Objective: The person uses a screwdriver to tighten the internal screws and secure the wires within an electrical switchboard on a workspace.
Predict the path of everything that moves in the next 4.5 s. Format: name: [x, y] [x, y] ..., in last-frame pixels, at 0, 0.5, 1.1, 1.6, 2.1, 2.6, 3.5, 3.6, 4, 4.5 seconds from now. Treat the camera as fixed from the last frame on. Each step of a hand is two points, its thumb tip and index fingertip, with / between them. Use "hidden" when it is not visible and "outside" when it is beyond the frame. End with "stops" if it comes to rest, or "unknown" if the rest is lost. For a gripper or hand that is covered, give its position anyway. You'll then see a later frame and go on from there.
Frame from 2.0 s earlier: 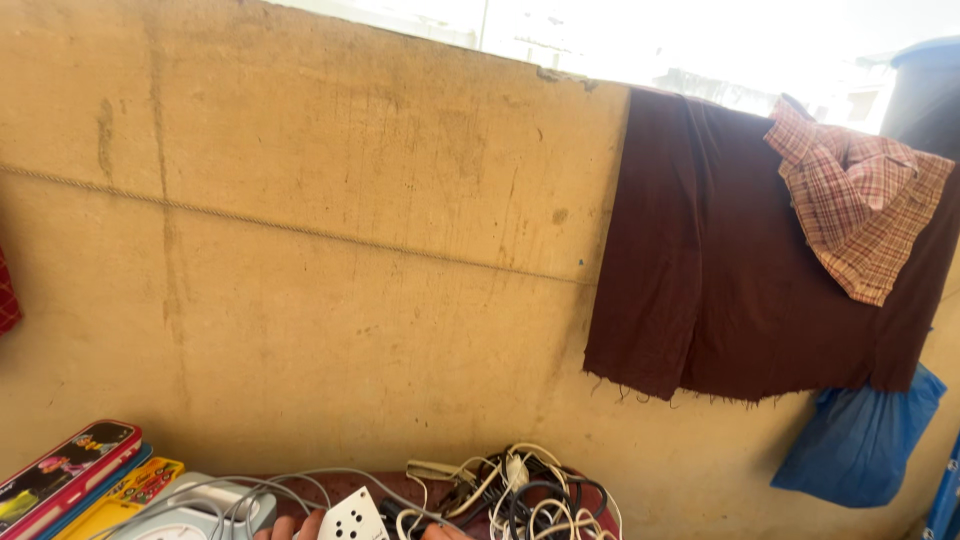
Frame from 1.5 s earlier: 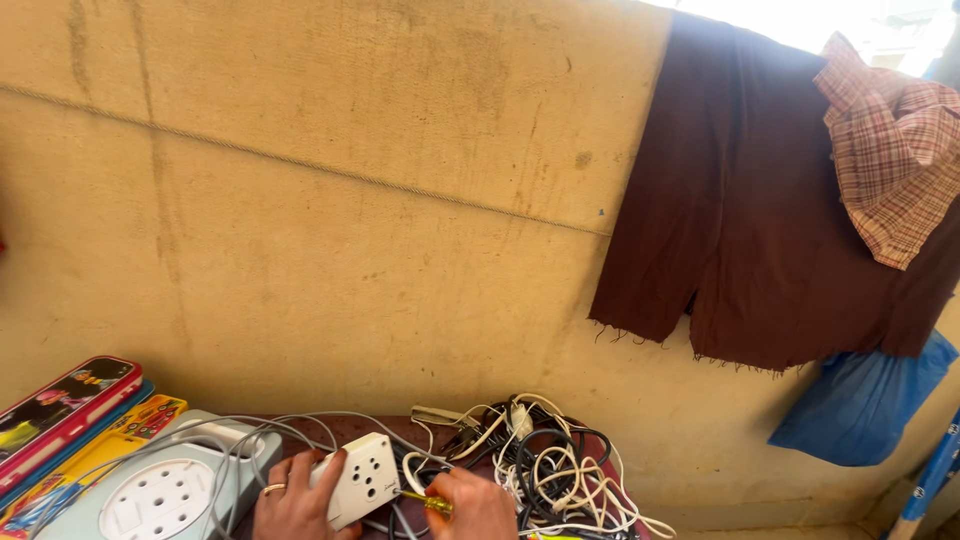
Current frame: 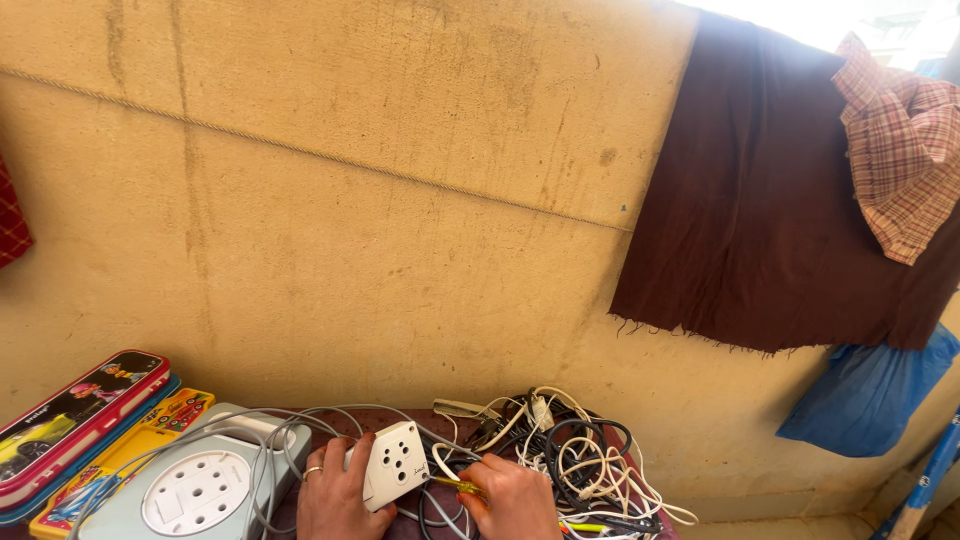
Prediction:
white switch and socket box: [391, 465] [391, 464] [392, 462] [390, 462] [383, 463] [372, 473] [367, 486] [368, 485] [365, 483] [380, 481]
yellow screwdriver: [461, 484] [464, 482] [465, 484] [463, 486] [445, 477] [420, 480] [406, 501] [409, 500] [415, 479] [464, 505]
left hand: [384, 512]/[371, 431] [388, 509]/[373, 427] [389, 507]/[372, 425] [387, 510]/[372, 425] [380, 506]/[365, 428] [366, 524]/[356, 436] [358, 539]/[353, 446] outside/[354, 448] outside/[346, 447] [355, 517]/[340, 433]
right hand: [461, 502]/[465, 481] [456, 493]/[464, 475] [453, 489]/[471, 485] [451, 495]/[466, 484] [443, 484]/[462, 483] [444, 476]/[452, 482] [437, 508]/[429, 491] [434, 500]/[441, 494] [422, 493]/[420, 479] [449, 521]/[461, 501]

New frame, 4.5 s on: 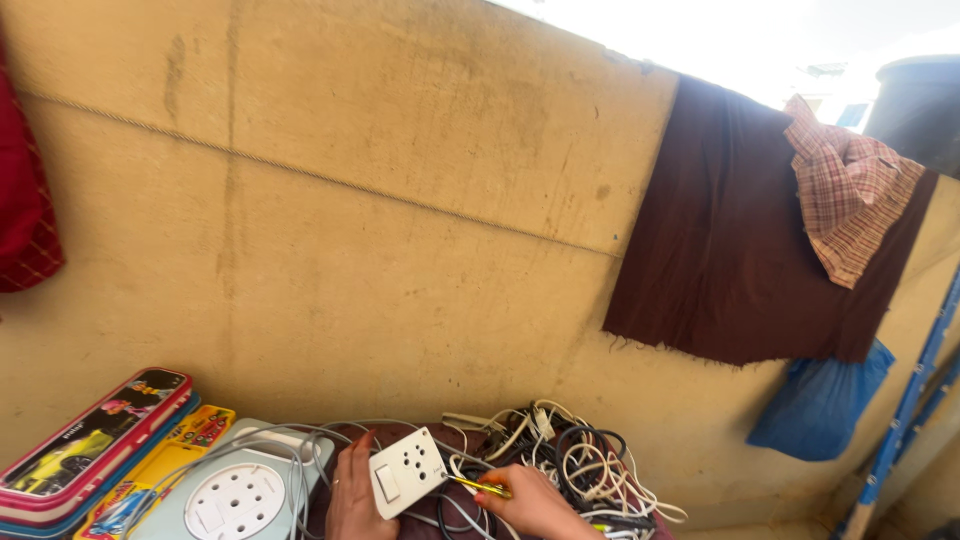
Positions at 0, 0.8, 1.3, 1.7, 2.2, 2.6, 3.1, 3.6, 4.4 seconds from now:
white switch and socket box: [406, 471] [431, 456] [438, 453] stops
yellow screwdriver: [486, 488] [456, 487] [456, 488] [458, 485] [460, 488] [460, 501] [452, 489] [458, 488] [445, 497]
left hand: [384, 506]/[369, 429] [416, 481]/[395, 422] [437, 488]/[411, 416] [433, 484]/[407, 415] [438, 486]/[413, 413] [436, 484]/[415, 414] [428, 481]/[411, 417] stops
right hand: [476, 500]/[482, 485] [466, 499]/[459, 474] [469, 502]/[458, 478] [470, 500]/[460, 475] [473, 501]/[459, 478] [458, 507]/[468, 501] [464, 505]/[463, 483] [465, 496]/[459, 482] [454, 495]/[456, 510]

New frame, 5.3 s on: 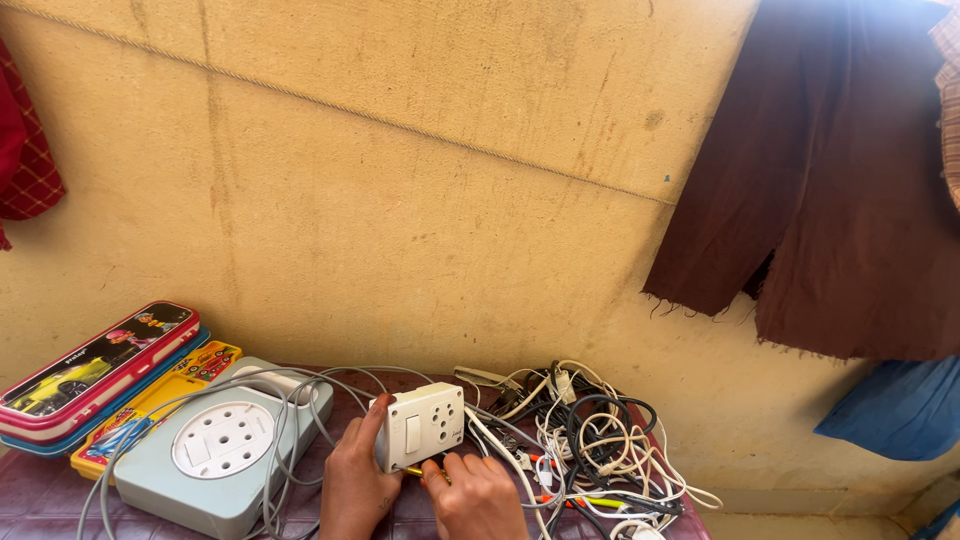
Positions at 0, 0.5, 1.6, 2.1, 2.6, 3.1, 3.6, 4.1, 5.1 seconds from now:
white switch and socket box: [422, 426] [421, 425] [419, 437] [411, 461] [407, 456] [403, 434] [399, 447] [405, 437] [406, 420]
yellow screwdriver: [422, 472] [420, 483] [455, 457] [466, 446] [498, 445] [462, 438] [415, 425] [388, 420] [384, 445]
left hand: [400, 464]/[387, 388] [391, 468]/[393, 388] [395, 483]/[427, 404] [416, 456]/[434, 412] [417, 474]/[423, 430] [392, 469]/[430, 415] [402, 460]/[421, 426] [395, 433]/[393, 402] [407, 434]/[397, 444]
right hand: [439, 485]/[430, 463] [429, 484]/[430, 499] [449, 483]/[450, 423] [470, 474]/[497, 398] [500, 448]/[496, 416] [474, 472]/[472, 406] [466, 485]/[448, 405] [422, 482]/[450, 407] [420, 470]/[459, 403]

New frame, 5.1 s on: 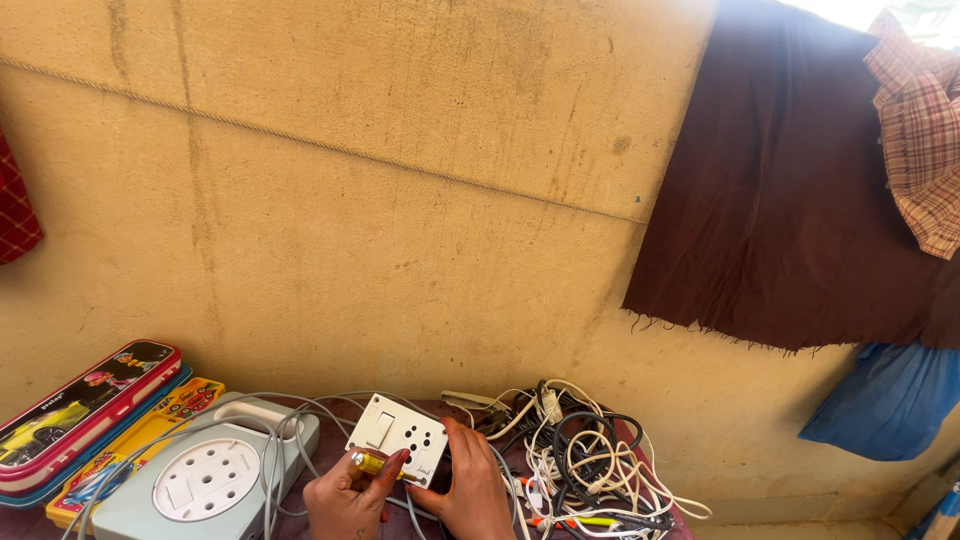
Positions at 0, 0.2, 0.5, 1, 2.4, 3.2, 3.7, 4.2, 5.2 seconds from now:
white switch and socket box: [399, 441] [399, 441] [398, 441] [399, 443] [415, 433] stops
yellow screwdriver: [378, 467] [378, 466] [377, 464] [387, 472] [396, 463] [401, 463] [387, 463] [388, 465] [412, 481]
left hand: [400, 455]/[391, 465] [403, 453]/[393, 466] [405, 454]/[394, 469] [423, 467]/[393, 458] [372, 471]/[390, 448] [381, 474]/[400, 448] [391, 474]/[401, 449] [394, 465]/[397, 455] [402, 489]/[383, 492]
right hand: [414, 491]/[450, 421] [414, 491]/[450, 421] [413, 492]/[449, 422] [415, 490]/[449, 423] [435, 478]/[460, 407] stops

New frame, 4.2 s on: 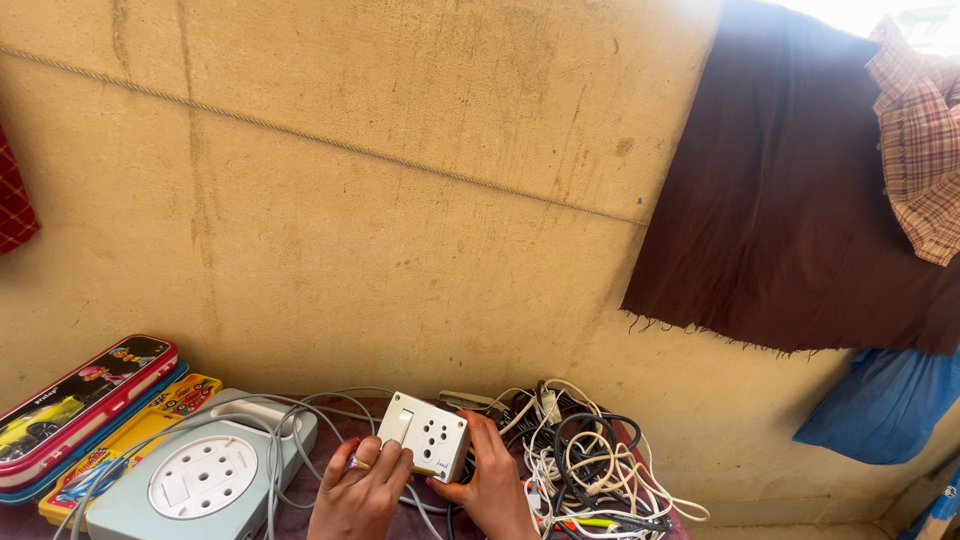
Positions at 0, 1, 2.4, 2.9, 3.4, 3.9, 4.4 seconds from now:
yellow screwdriver: [389, 467] [412, 483] [418, 479] [393, 475] [405, 468] stops
left hand: [395, 467]/[398, 457] [402, 492]/[383, 495] [388, 499]/[396, 483] [376, 483]/[394, 453] [391, 477]/[399, 453] stops

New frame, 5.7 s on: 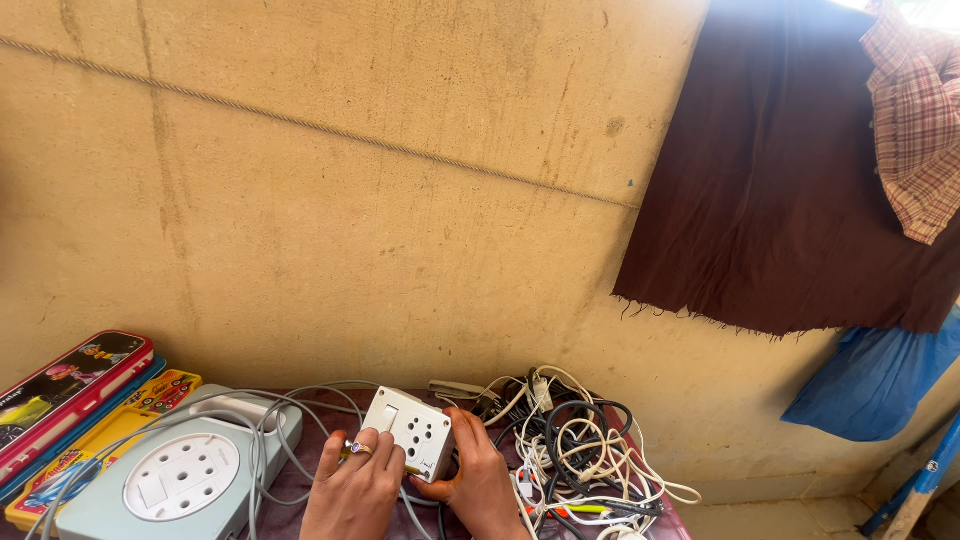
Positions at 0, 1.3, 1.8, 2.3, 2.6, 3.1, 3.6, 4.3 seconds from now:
yellow screwdriver: [365, 453] [399, 484] [408, 479] [401, 476] [399, 475] [366, 456] stops
left hand: [385, 460]/[383, 469] [375, 489]/[376, 460] [387, 468]/[382, 483] [378, 496]/[378, 483] [367, 501]/[380, 471] [381, 466]/[382, 470] [388, 465]/[388, 466] [389, 467]/[389, 472]

